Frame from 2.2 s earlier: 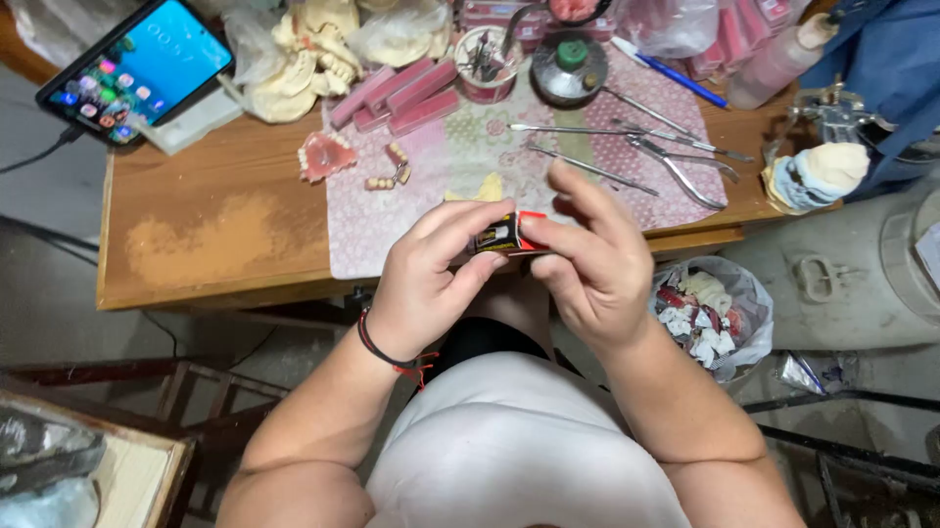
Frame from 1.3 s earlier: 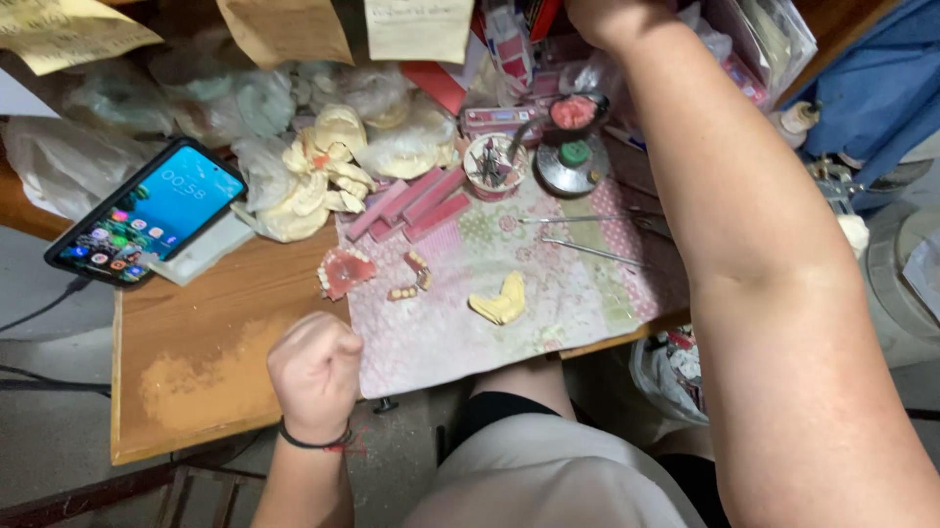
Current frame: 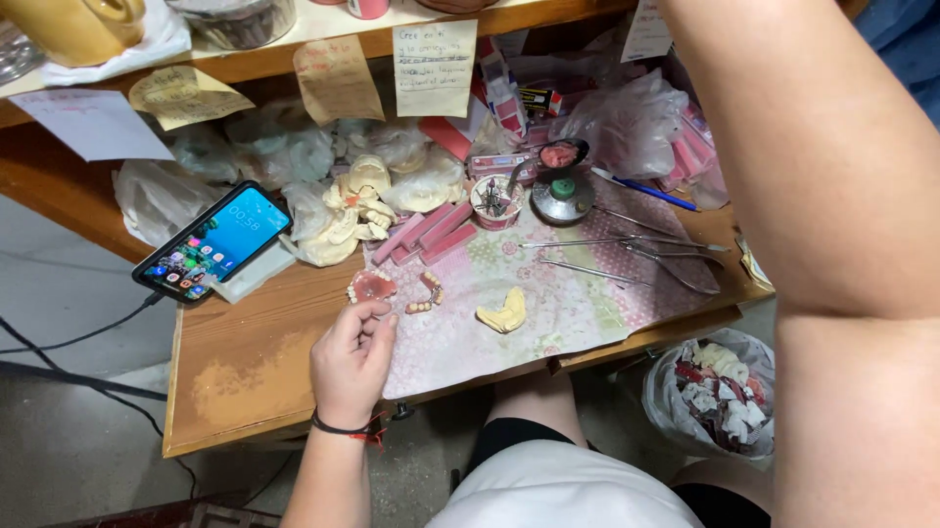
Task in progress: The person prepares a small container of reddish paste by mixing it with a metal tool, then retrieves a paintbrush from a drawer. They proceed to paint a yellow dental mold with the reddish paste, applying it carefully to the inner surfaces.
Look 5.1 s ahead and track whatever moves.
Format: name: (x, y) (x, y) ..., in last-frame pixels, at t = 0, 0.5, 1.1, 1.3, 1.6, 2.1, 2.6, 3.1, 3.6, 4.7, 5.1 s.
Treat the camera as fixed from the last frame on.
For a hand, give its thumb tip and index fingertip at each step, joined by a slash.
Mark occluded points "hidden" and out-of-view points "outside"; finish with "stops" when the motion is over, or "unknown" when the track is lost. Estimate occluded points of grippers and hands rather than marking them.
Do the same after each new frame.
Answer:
small round mixing cup: hidden hidden (518, 373) (515, 376) (515, 377) (496, 356) (548, 333) (693, 342) (811, 379) outside outside
metal dental spatula: (595, 273) (595, 273) (595, 273) (595, 273) (595, 273) (595, 273) (597, 276) (843, 412) outside outside outside
left hand: (391, 317)/(388, 310) (391, 314)/(390, 308) (532, 401)/(522, 351) (529, 403)/(517, 354) (528, 404)/(516, 358) (513, 380)/(496, 331) (565, 356)/(548, 313) (699, 363)/(694, 325) (825, 401)/(822, 364) (936, 368)/outside outside

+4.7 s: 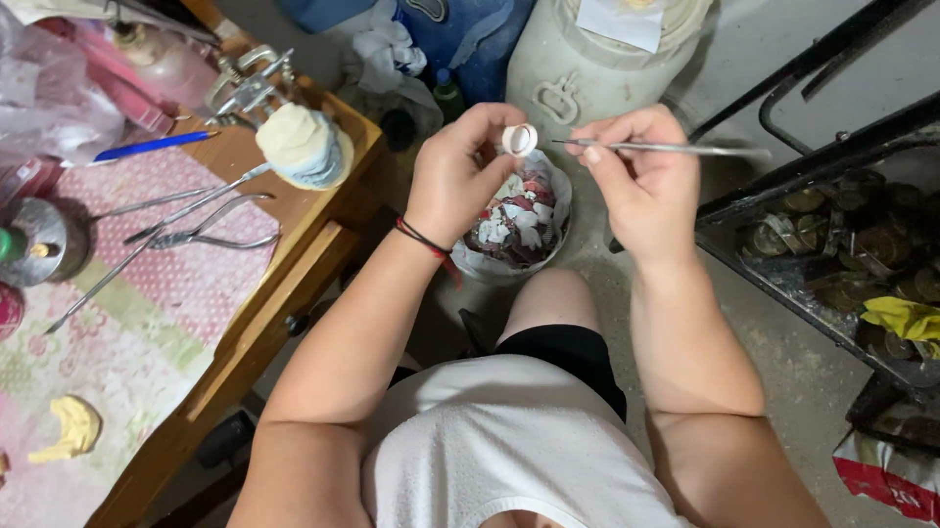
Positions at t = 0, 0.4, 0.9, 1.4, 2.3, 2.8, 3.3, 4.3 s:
small round mixing cup: (519, 139) (539, 168) (532, 184) (526, 184) (508, 201) (509, 192) (517, 175) (522, 180)
metal dental spatula: (661, 148) (654, 228) (648, 224) (633, 218) (627, 213) (599, 244) (621, 229) (623, 200)
left hand: (520, 160)/(519, 124) (552, 187)/(544, 145) (541, 190)/(534, 168) (538, 202)/(538, 155) (535, 200)/(518, 199) (534, 190)/(507, 190) (539, 193)/(510, 161) (537, 194)/(531, 165)
right hand: (586, 145)/(605, 142) (578, 178)/(591, 192) (575, 189)/(588, 204) (563, 185)/(578, 194) (552, 204)/(570, 205) (543, 223)/(565, 226) (559, 198)/(589, 208) (555, 184)/(574, 192)

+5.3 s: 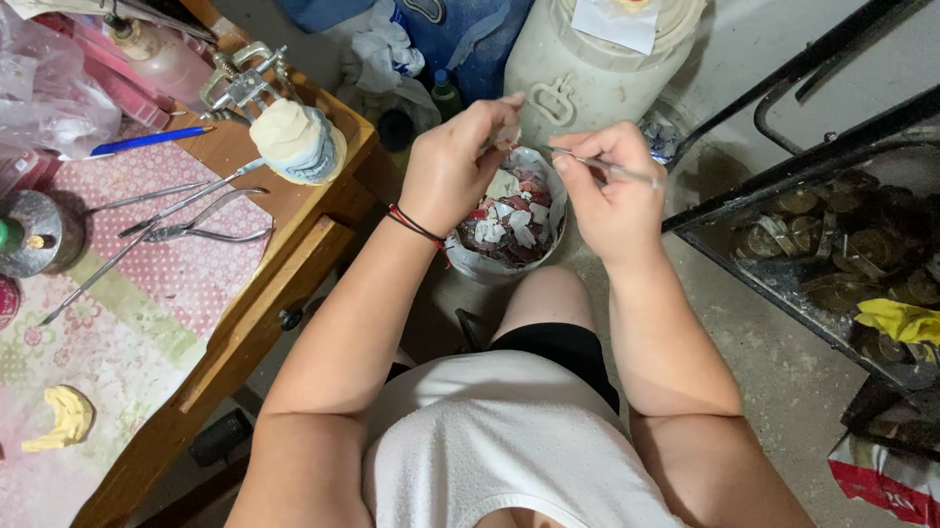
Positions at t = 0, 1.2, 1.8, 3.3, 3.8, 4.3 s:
small round mixing cup: (504, 135) (488, 155) (359, 287) outside outside outside
metal dental spatula: (605, 166) (566, 189) (549, 162) hidden hidden hidden
left hand: (503, 149)/(511, 131) (514, 177)/(498, 128) (377, 317)/(360, 258) outside outside outside
right hand: (561, 154)/(575, 156) (546, 156)/(580, 161) (512, 171)/(528, 175) unknown

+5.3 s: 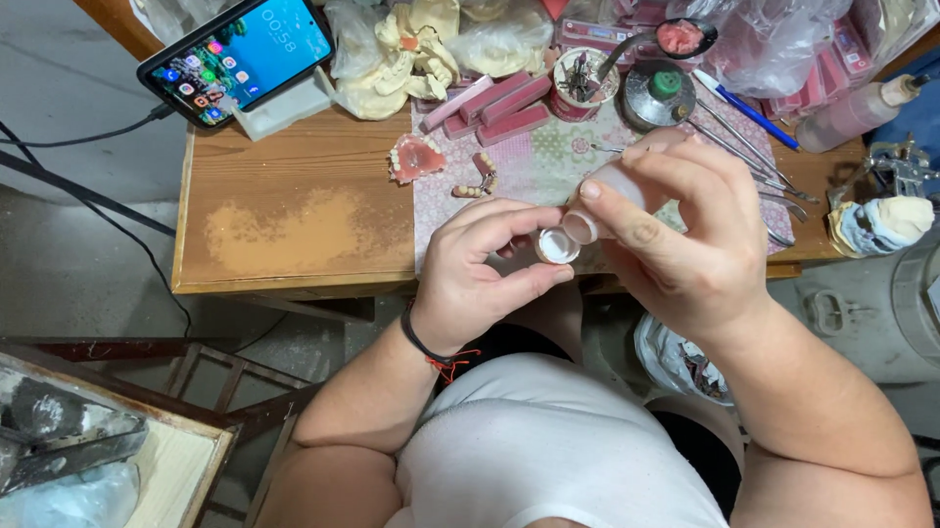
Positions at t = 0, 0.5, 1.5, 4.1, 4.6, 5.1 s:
small round mixing cup: (557, 245) (555, 243) (558, 243) (496, 241) stops
left hand: (572, 268)/(561, 221) (567, 267)/(555, 219) (573, 267)/(560, 219) (506, 256)/(501, 221) (506, 253)/(501, 216) (507, 259)/(503, 210)

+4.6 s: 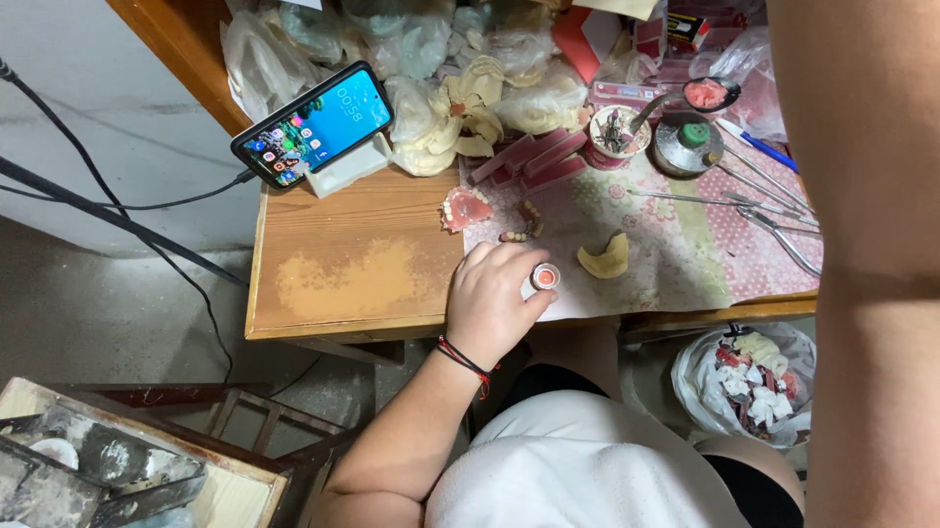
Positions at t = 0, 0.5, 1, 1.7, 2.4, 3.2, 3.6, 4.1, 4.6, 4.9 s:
wooden drawer: (717, 318) (717, 318) (736, 319) (761, 378) (761, 378) (761, 378) (761, 378) (761, 378) (771, 372) (760, 325)
green and white toothbrush: hidden hidden hidden (764, 419) (770, 354) (778, 354) (778, 354) (778, 354) (778, 354) hidden
yellow and black utility knife: hidden hidden hidden (756, 421) (756, 421) (750, 375) (736, 371) (736, 371) (736, 371) hidden
blue-handled paintbrush: hidden hidden hidden (724, 437) (724, 437) (724, 437) (699, 432) (716, 426) outside outside
left hand: (552, 291)/(547, 257) (555, 297)/(551, 251) (612, 335)/(614, 305) (662, 376)/(670, 360) (672, 369)/(675, 358) (675, 380)/(679, 375) (690, 396)/(693, 390) (717, 431)/(717, 420) (707, 436)/(728, 415) (709, 331)/(711, 332)

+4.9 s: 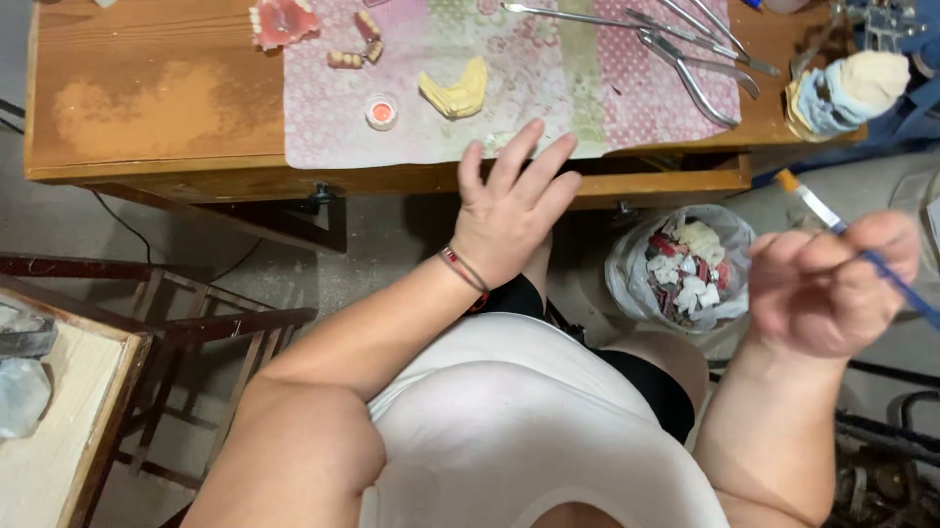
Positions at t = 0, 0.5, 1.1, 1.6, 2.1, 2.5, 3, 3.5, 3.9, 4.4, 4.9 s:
wooden drawer: (632, 176) (632, 162) (657, 144) (657, 144) hidden hidden hidden hidden hidden hidden hidden
blue-handled paintbrush: (869, 257) (816, 169) (638, 125) (516, 186) (617, 39) (605, 38) (597, 13) stops
partial denture with metal frame: (360, 44) (360, 44) (360, 44) (360, 44) (368, 38) (423, 40) (457, 88) (461, 92) (462, 97) (478, 91) (479, 70)
yellow dental mold: (457, 91) (457, 91) (457, 91) (457, 91) (457, 91) (457, 91) (468, 80) (467, 87) (468, 90) (482, 82) (484, 64)
left hand: (572, 182)/(574, 183) (568, 183)/(573, 191) (493, 152)/(493, 154) (420, 198)/(411, 208) (358, 69)/(356, 44) (415, 68)/(408, 59) (447, 91)/(454, 79) (443, 103)/(437, 87) (441, 110)/(435, 92) (449, 99)/(444, 83) (451, 67)/(457, 32)
right hand: (855, 278)/(864, 234) (798, 169)/(777, 164) (557, 143)/(551, 137) (443, 197)/(446, 184) (617, 82)/(614, 10) (596, 70)/(580, 58) (469, 92)/(463, 71) (464, 102)/(462, 96) (465, 100)/(473, 63) (501, 99)/(519, 20) (511, 81)/(547, 27)

